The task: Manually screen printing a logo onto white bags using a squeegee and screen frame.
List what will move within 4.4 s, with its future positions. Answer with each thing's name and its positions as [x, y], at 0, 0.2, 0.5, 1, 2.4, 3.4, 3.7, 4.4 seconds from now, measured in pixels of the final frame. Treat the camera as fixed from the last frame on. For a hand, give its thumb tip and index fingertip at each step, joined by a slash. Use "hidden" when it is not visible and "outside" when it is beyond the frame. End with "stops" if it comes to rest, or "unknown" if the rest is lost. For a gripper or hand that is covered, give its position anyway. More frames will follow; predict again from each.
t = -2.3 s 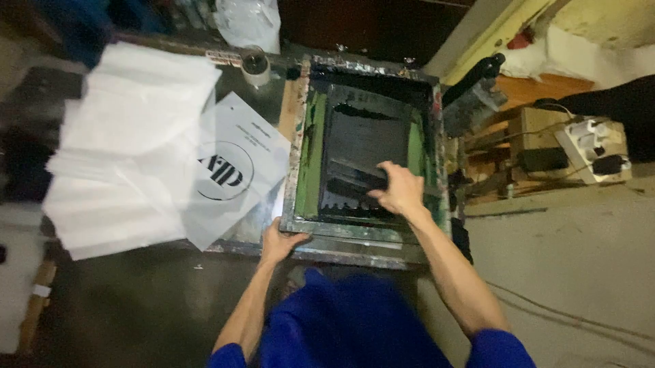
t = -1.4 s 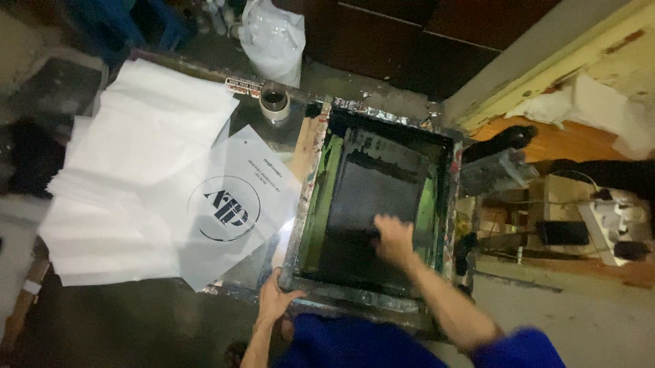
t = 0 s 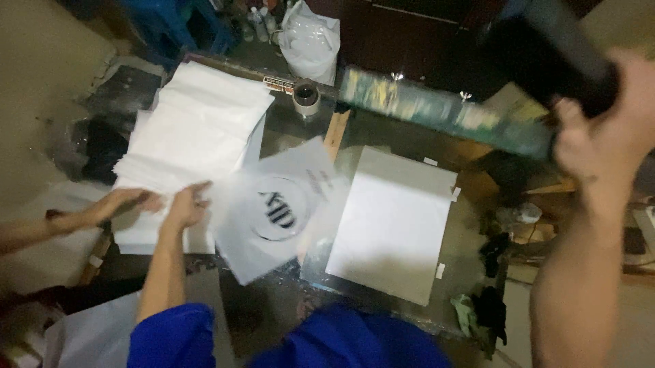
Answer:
black squeegee: [568, 61] [525, 185] [405, 251] [417, 134] [391, 243] [508, 146] [584, 83] [419, 144]
screen printing frame: [471, 118] [434, 173] [399, 203] [403, 195] [393, 196] [455, 144] [490, 115] [399, 198]
white plastic bag: [278, 210] [250, 206] [217, 229] hidden hidden hidden hidden hidden
white plastic bag: [392, 225] [392, 225] hidden hidden hidden [352, 208] [267, 177] [261, 165]
left hand: [206, 206]/[211, 182] [252, 234]/[248, 200] [324, 274]/[314, 262] [325, 273]/[313, 251] [320, 270]/[306, 249] [287, 226]/[284, 221] [187, 180]/[179, 162] [317, 273]/[305, 248]
right hand: [562, 103]/[604, 61] [504, 211]/[526, 177] [408, 258]/[408, 242] [409, 151]/[417, 129] [390, 244]/[394, 224] unknown

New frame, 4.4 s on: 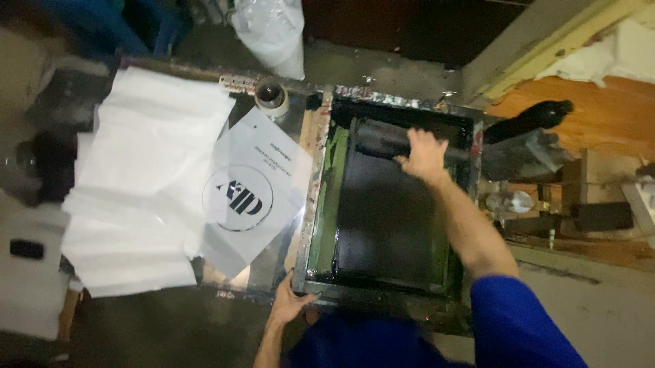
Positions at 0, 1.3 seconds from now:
black squeegee: [407, 146] [398, 177]
right hand: [400, 160]/[407, 137] [393, 191]/[396, 167]

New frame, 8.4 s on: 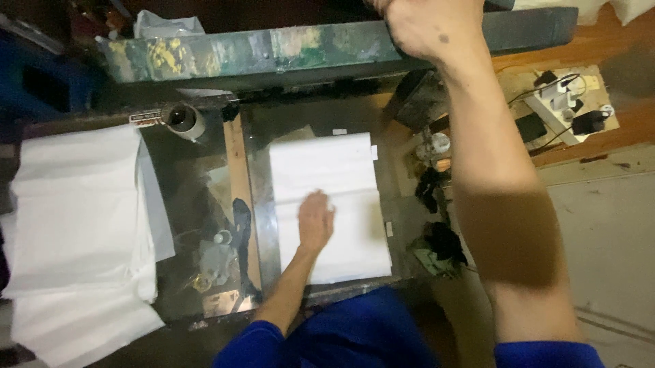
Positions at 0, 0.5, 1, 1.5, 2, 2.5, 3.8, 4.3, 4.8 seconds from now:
black squeegee: hidden hidden [425, 57] [351, 244] [326, 135] [344, 247] [355, 238] [375, 170] [407, 63]
screen printing frame: hidden hidden [350, 102] [332, 197] [331, 184] [319, 199] [314, 207] [328, 168] [347, 114]
white plastic bag: [330, 208] [329, 204] [331, 217] [331, 217] [331, 217] [331, 217] [331, 217] [329, 211] [210, 233]
left hand: [330, 206]/[327, 194] [345, 215]/[337, 191] [305, 272]/[276, 259] [287, 301]/[260, 281] [248, 289]/[265, 287] [249, 290]/[258, 289] [213, 291]/[249, 282] [302, 265]/[295, 263] [147, 280]/[144, 263]

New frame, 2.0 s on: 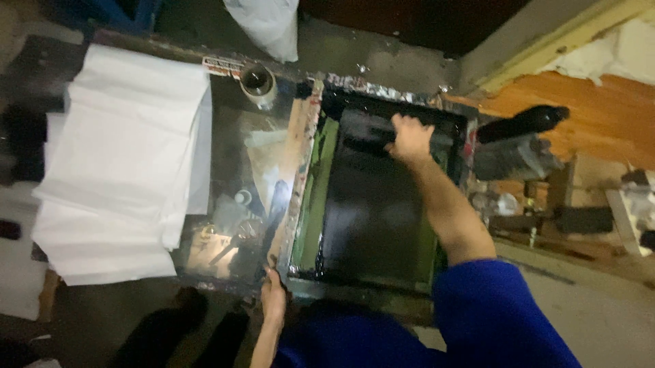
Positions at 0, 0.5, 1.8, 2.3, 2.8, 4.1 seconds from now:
black squeegee: [394, 143] [372, 262] [411, 279] [477, 234] [597, 153] [388, 146]
screen printing frame: [381, 194] [369, 210] [383, 233] [425, 209] [487, 173] [378, 196]
white plastic bag: [368, 226] [368, 226] [368, 226] [368, 220] [246, 198] [162, 365]
left hand: [268, 267]/[280, 269] [269, 271]/[275, 269] [250, 274]/[281, 272] [323, 262]/[317, 257] [175, 222]/[176, 205] [274, 272]/[275, 275]
right hand: [388, 149]/[396, 122] [370, 272]/[373, 248] [419, 300]/[428, 278] unknown

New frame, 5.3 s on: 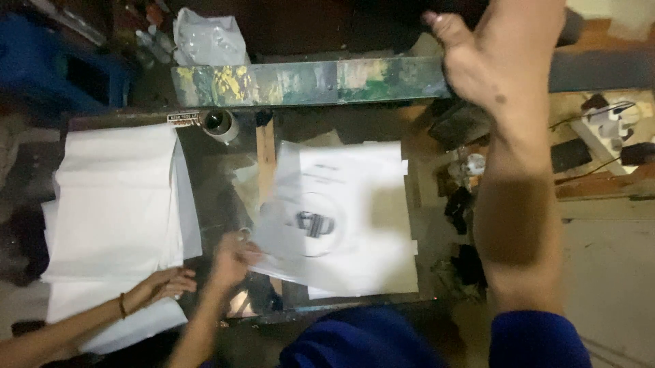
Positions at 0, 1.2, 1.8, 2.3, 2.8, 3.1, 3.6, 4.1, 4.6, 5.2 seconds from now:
black squeegee: [476, 15] [357, 148] [366, 263] [425, 111] [419, 96] [415, 87] [361, 252] [350, 138] [365, 253] [416, 139]
screen printing frame: [399, 78] [355, 194] [354, 206] [391, 163] [375, 64] [355, 153] [348, 197] [351, 191] [350, 204] [381, 176]
white plastic bag: [387, 220] hidden hidden [358, 228] [303, 226] [179, 237] [170, 242] stops
left hand: [259, 255]/[257, 250] [283, 284]/[285, 287] [269, 292]/[287, 308] [324, 274]/[317, 258] [241, 261]/[249, 259] [153, 268]/[150, 250] [300, 296]/[285, 296] [278, 293]/[285, 293] [271, 297]/[281, 298] [307, 255]/[299, 239]
right hand: [435, 5]/outside [356, 159]/[353, 136] [367, 267]/[362, 246] [429, 144]/[448, 98] [517, 10]/[509, 23] [434, 127]/[449, 77] [357, 269]/[356, 239] [348, 155]/[345, 132] [362, 258]/[358, 231] [418, 168]/[420, 129]

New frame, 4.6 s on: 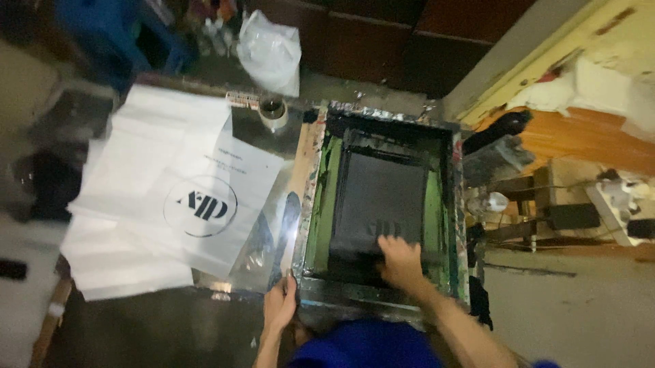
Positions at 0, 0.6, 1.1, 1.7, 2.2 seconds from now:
black squeegee: [384, 262] [483, 148] [514, 8] [490, 60] [381, 256]
screen printing frame: [381, 213] [445, 173] [478, 80] [424, 114] [371, 216]
white plastic bag: [380, 236] [380, 236] [380, 227] [247, 228] [217, 283]
left hand: [290, 279]/[295, 287] [338, 245]/[333, 230] [344, 265]/[337, 268] [179, 220]/[170, 209] [314, 295]/[290, 275]
right hand: [380, 266]/[381, 240] [478, 173]/[490, 140] [505, 39]/outside [499, 102]/[526, 66] [380, 263]/[387, 237]

